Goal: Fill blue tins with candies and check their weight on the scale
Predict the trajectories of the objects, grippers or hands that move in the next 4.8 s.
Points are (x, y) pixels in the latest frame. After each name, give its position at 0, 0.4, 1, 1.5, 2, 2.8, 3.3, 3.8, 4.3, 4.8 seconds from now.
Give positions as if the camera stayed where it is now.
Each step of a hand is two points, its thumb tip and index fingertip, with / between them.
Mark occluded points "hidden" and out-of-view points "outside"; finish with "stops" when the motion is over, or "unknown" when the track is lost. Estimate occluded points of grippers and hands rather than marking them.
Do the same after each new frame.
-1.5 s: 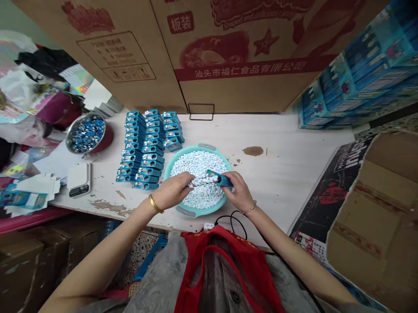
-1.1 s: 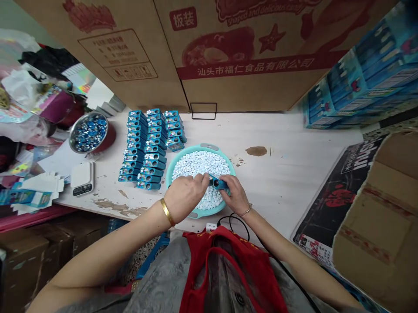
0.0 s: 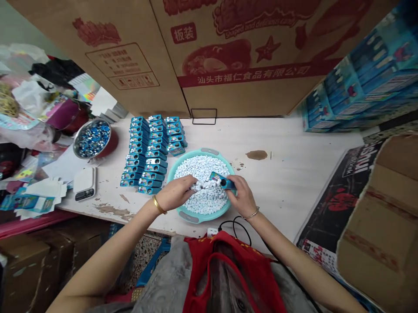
metal scoop: (205, 184) (205, 185) (205, 187) (204, 188) (217, 186) (211, 186) (211, 186) (204, 187) (175, 167) (179, 148)
blue candy tin: (222, 181) (217, 185) (237, 177) (232, 181) (223, 188) (241, 176) (220, 184) (220, 195) (183, 175) (175, 153)
left hand: (196, 190)/(198, 186) (201, 189)/(202, 190) (204, 190)/(206, 189) (197, 191)/(197, 188) (204, 188)/(212, 181) (205, 190)/(207, 184) (199, 189)/(202, 186) (200, 204)/(198, 193) (174, 183)/(170, 176) (174, 156)/(171, 154)
right hand: (229, 189)/(226, 179) (224, 192)/(219, 182) (239, 185)/(243, 176) (236, 189)/(235, 179) (225, 193)/(220, 182) (242, 185)/(246, 175) (228, 193)/(223, 182) (224, 200)/(222, 190) (226, 196)/(239, 183) (222, 210)/(225, 202)

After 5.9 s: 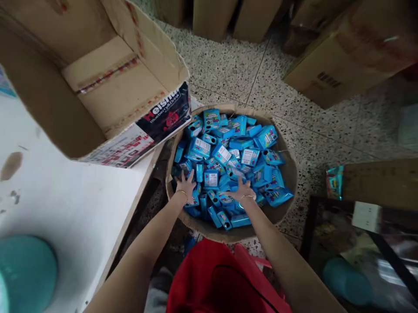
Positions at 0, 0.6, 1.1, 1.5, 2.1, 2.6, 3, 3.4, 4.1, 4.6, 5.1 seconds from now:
blue candy tin: hidden (195, 202) (56, 246) (53, 246) outside outside outside outside outside outside outside
blue candy tin: hidden (187, 184) (51, 224) (45, 232) stops
blue candy tin: hidden (249, 216) (174, 216) (93, 215) (20, 312) stops
blue candy tin: hidden hidden (50, 230) (41, 163) stops
blue candy tin: hidden hidden hidden (84, 196) (27, 195) stops
left hand: (193, 205)/(197, 184) (195, 210)/(189, 195) (74, 241)/(42, 247) (64, 252)/(44, 246) outside outside outside outside outside unknown
right hand: (225, 191)/(240, 177) (251, 206)/(262, 191) unknown

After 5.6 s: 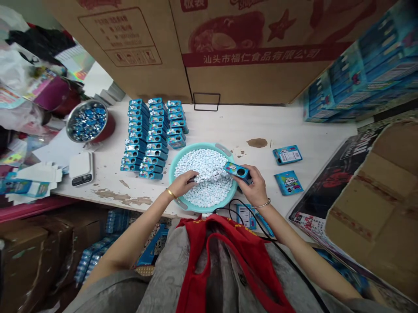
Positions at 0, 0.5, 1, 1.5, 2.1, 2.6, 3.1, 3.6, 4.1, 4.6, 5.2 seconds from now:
metal scoop: (205, 177) (213, 179) (190, 175) (206, 177) (216, 174) (190, 178) (209, 180) (216, 176) (217, 173) (181, 136) (176, 134)
blue candy tin: (238, 171) (215, 177) (230, 171) (240, 170) (217, 173) (232, 170) (240, 169) (217, 176) (214, 182) (180, 145) (176, 142)
blue candy tin: (248, 178) (248, 178) (248, 178) (248, 178) (248, 178) (248, 178) (248, 178) (248, 178) (248, 178) (245, 179) (246, 170)
left hand: (197, 183)/(199, 176) (196, 180)/(202, 178) (183, 176)/(188, 175) (199, 181)/(203, 174) (200, 176)/(204, 177) (183, 180)/(188, 178) (199, 185)/(203, 178) (197, 180)/(205, 176) (203, 187)/(204, 172) (178, 152)/(176, 145) (170, 145)/(170, 138)
right hand: (235, 177)/(239, 168) (221, 183)/(216, 173) (230, 177)/(232, 167) (237, 175)/(242, 166) (224, 180)/(219, 169) (232, 176)/(234, 166) (237, 176)/(242, 166) (223, 182)/(219, 173) (215, 186)/(214, 176) (244, 177)/(256, 168) (243, 170)/(255, 169)

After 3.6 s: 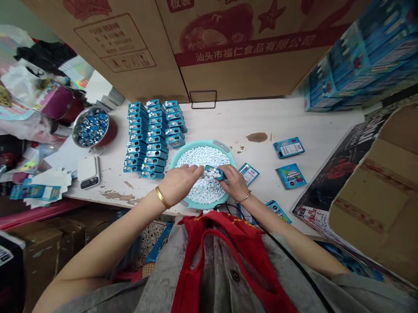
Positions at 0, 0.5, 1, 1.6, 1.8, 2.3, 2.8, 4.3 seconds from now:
metal scoop: (210, 173) (210, 170) (177, 137) (174, 135) (170, 136) (196, 183) (207, 180) (202, 175)
blue candy tin: (215, 173) (212, 179) (178, 145) (175, 142) stops
blue candy tin: (248, 174) (248, 174) (245, 174) (245, 166) (254, 158) (264, 166) (247, 182) (244, 173)
left hand: (194, 178)/(201, 173) (200, 184)/(201, 169) (175, 151)/(173, 145) (169, 145)/(169, 138) (171, 145)/(168, 138) (194, 187)/(195, 186) (202, 185)/(202, 180) (205, 178)/(207, 173)
right hand: (221, 178)/(216, 169) (213, 183)/(212, 173) (243, 172)/(255, 163) (242, 166)/(255, 164) (257, 156)/(261, 160) (271, 172)/(266, 170) (257, 177)/(251, 180) (252, 167)/(247, 172)

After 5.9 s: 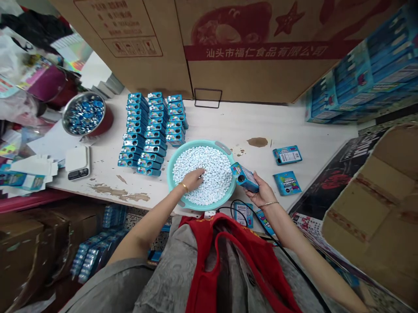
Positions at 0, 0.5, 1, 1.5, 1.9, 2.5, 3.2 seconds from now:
metal scoop: (201, 176) (210, 180) (203, 179) (199, 179) (210, 179) (215, 181) (221, 176)
blue candy tin: (244, 177) (231, 176) (225, 176) (242, 177) (244, 177) (228, 177) (217, 185)
left hand: (203, 179)/(206, 174) (199, 183)/(203, 178) (203, 181)/(203, 182) (197, 183)/(200, 180) (204, 184)/(206, 178) (205, 184)/(207, 179) (205, 191)/(217, 171)
right hand: (253, 172)/(247, 176) (239, 170)/(234, 173) (233, 169)/(229, 172) (248, 170)/(244, 175) (250, 171)/(246, 177) (236, 170)/(231, 173) (219, 173)/(215, 178)

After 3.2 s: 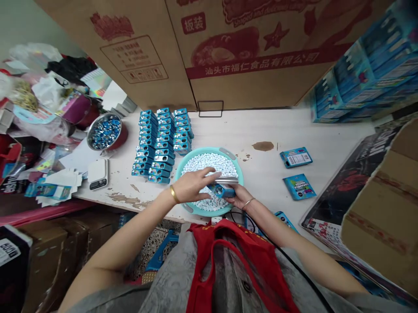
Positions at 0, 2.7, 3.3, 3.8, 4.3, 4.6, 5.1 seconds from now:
metal scoop: (224, 179) (234, 177) (247, 174) (218, 163) (237, 176) (236, 170) (255, 173)
blue candy tin: (222, 190) (185, 155) stops
blue candy tin: (285, 222) hidden (284, 175) (284, 164) (285, 166) (285, 168) (277, 167)
left hand: (209, 195)/(220, 175) (231, 179)/(230, 174) (234, 175)/(237, 171) (214, 167)/(215, 166) (230, 177)/(232, 172) (228, 175)/(228, 170) (241, 171)/(238, 174)

